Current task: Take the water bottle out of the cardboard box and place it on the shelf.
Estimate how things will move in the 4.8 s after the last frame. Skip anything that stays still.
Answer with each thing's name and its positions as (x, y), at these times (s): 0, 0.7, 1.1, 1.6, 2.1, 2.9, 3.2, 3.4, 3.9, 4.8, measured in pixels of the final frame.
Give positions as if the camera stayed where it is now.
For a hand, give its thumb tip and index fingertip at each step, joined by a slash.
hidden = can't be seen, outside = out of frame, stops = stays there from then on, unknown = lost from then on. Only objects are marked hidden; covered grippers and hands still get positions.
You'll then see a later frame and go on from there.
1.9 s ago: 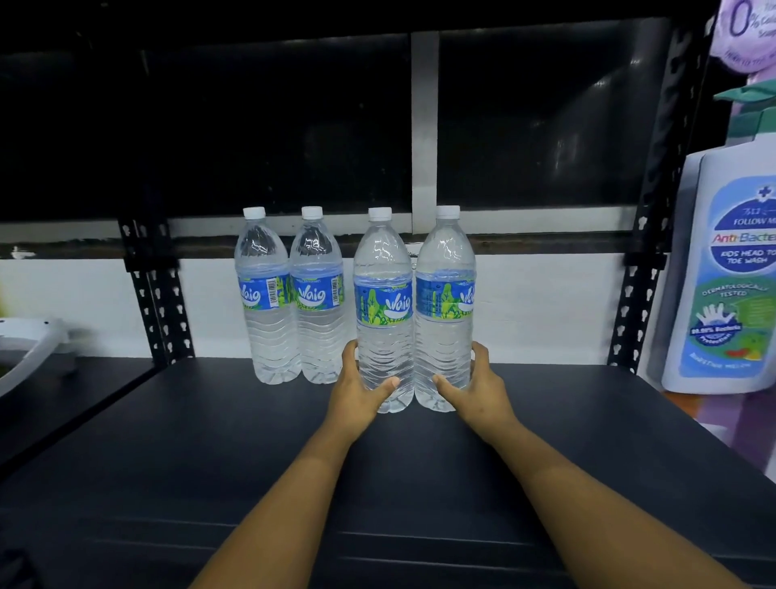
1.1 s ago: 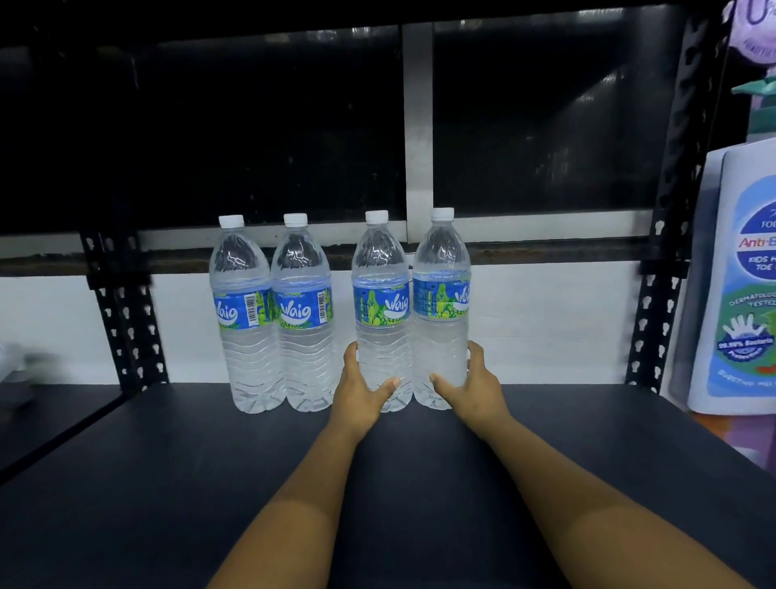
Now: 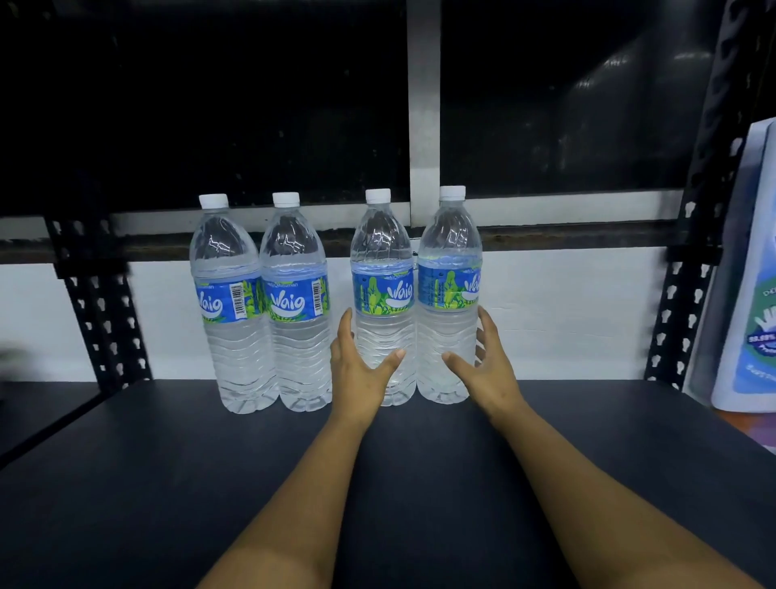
left hand: (402, 349)/(350, 309) (406, 353)/(351, 306) (395, 353)/(355, 307) (400, 356)/(355, 310) (396, 354)/(355, 307) (397, 358)/(354, 312) (391, 377)/(352, 317) (391, 402)/(359, 343) (404, 433)/(374, 402) (466, 553)/(410, 481)
right hand: (442, 354)/(474, 306) (436, 355)/(475, 305) (433, 357)/(480, 303) (436, 358)/(480, 303) (439, 358)/(478, 303) (439, 361)/(477, 304) (442, 365)/(473, 324) (447, 384)/(466, 347) (452, 425)/(473, 404) (570, 518)/(585, 472)

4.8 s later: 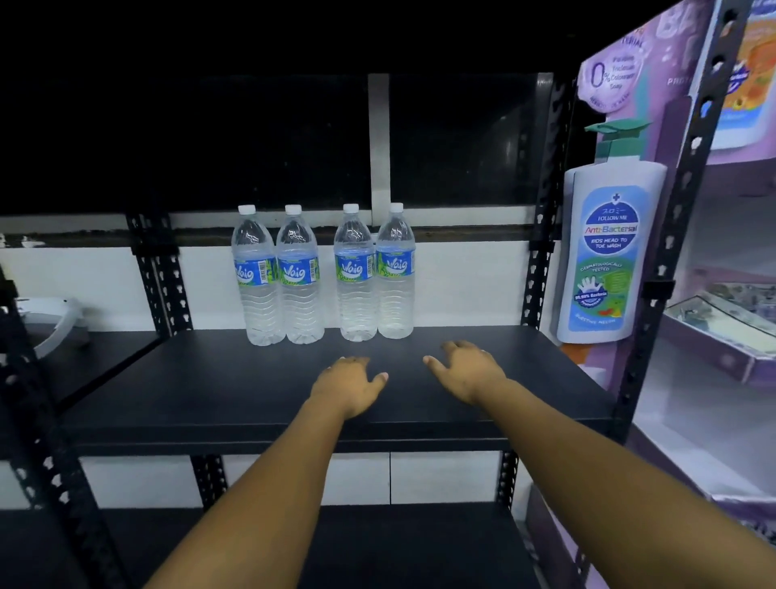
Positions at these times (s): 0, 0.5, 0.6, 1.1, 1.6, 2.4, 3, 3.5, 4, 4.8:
left hand: (385, 373)/(364, 355) (414, 418)/(385, 392) (413, 440)/(382, 411) outside outside outside outside outside outside outside
right hand: (428, 357)/(446, 348) (459, 407)/(470, 385) (461, 429)/(471, 403) outside/(472, 583) outside outside outside outside outside outside

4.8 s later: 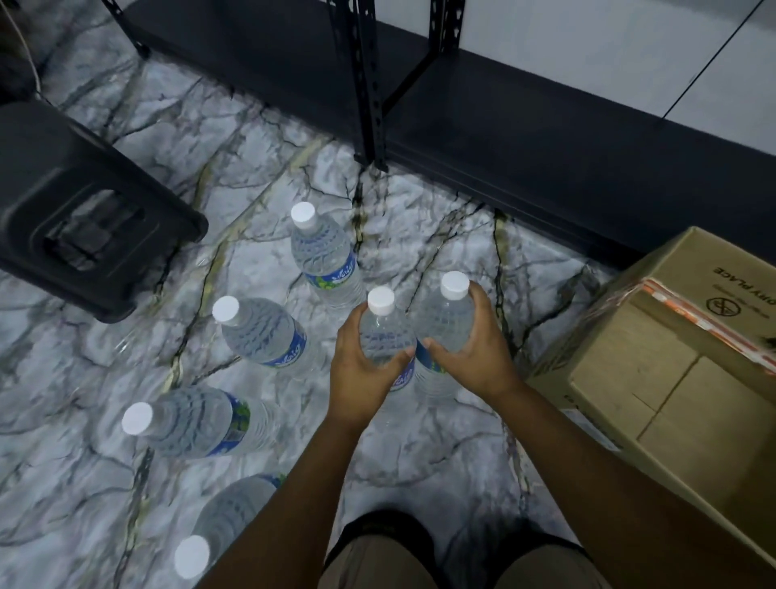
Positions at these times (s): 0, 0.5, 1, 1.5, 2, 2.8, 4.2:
clear water bottle with blue label: (388, 350) (384, 330) (389, 378) (392, 386) (398, 385) (402, 379) hidden
clear water bottle with blue label: (441, 334) (438, 324) (432, 329) (448, 383) (450, 384) (483, 374) hidden
left hand: (413, 347)/(373, 300) (405, 323)/(361, 279) (399, 338)/(357, 302) (404, 346)/(373, 306) (417, 349)/(391, 308) (430, 327)/(394, 270) unknown
right hand: (423, 338)/(460, 279) (414, 334)/(451, 270) (409, 333)/(439, 281) (425, 351)/(444, 308) (428, 351)/(454, 313) (454, 328)/(487, 275) unknown

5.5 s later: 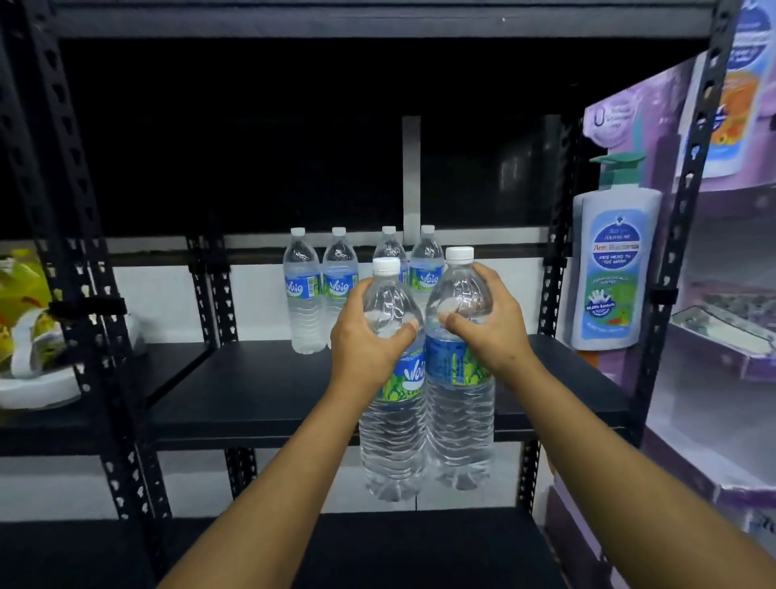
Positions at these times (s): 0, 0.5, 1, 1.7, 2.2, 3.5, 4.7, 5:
clear water bottle with blue label: (393, 380) (400, 335) (397, 324) (395, 324) (395, 326) (392, 315) (390, 302) (391, 300)
clear water bottle with blue label: (460, 369) (454, 332) (444, 321) (444, 322) (446, 323) (438, 312) (431, 299) (431, 298)
left hand: (414, 322)/(383, 281) (418, 285)/(385, 252) (413, 280)/(384, 250) (413, 282)/(379, 247) (412, 337)/(367, 293) (402, 364)/(375, 331) (401, 346)/(374, 320) (400, 344)/(373, 319)
right hand: (444, 320)/(464, 269) (438, 289)/(458, 249) (428, 281)/(445, 246) (428, 283)/(450, 246) (433, 342)/(457, 299) (431, 362)/(451, 326) (425, 341)/(441, 315) (424, 340)/(441, 314)

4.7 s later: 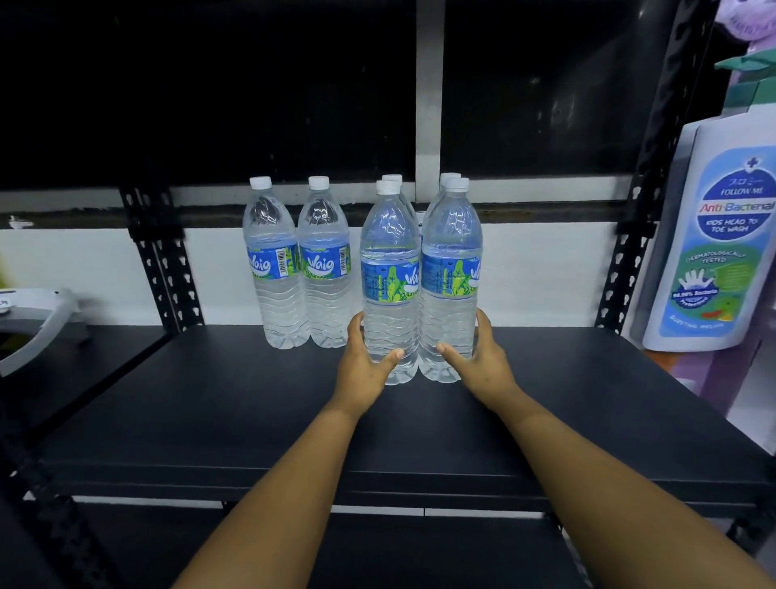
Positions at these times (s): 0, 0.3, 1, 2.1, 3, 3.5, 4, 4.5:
left hand: (403, 350)/(366, 310) (403, 347)/(367, 309) (403, 346)/(369, 308) (403, 318)/(369, 286) (413, 329)/(364, 289) (404, 327)/(365, 292) (404, 328)/(363, 291) (405, 347)/(364, 305)
right hand: (438, 346)/(464, 307) (437, 343)/(463, 304) (437, 341)/(464, 303) (427, 315)/(466, 286) (443, 320)/(474, 277) (434, 321)/(475, 280) (432, 328)/(472, 283) (439, 338)/(463, 298)

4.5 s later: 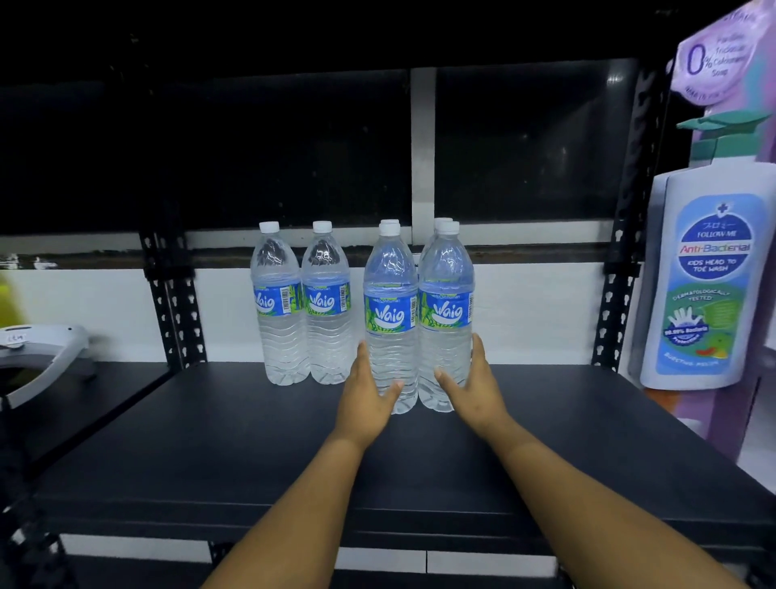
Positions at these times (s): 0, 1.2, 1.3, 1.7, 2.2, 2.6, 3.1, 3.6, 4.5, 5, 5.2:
left hand: (401, 382)/(362, 341) (422, 472)/(398, 432) (435, 486)/(408, 444) (502, 539)/(456, 486) outside outside unknown
right hand: (435, 373)/(458, 334) (468, 463)/(494, 436) (485, 475)/(509, 443) (563, 534)/(570, 483) outside outside unknown

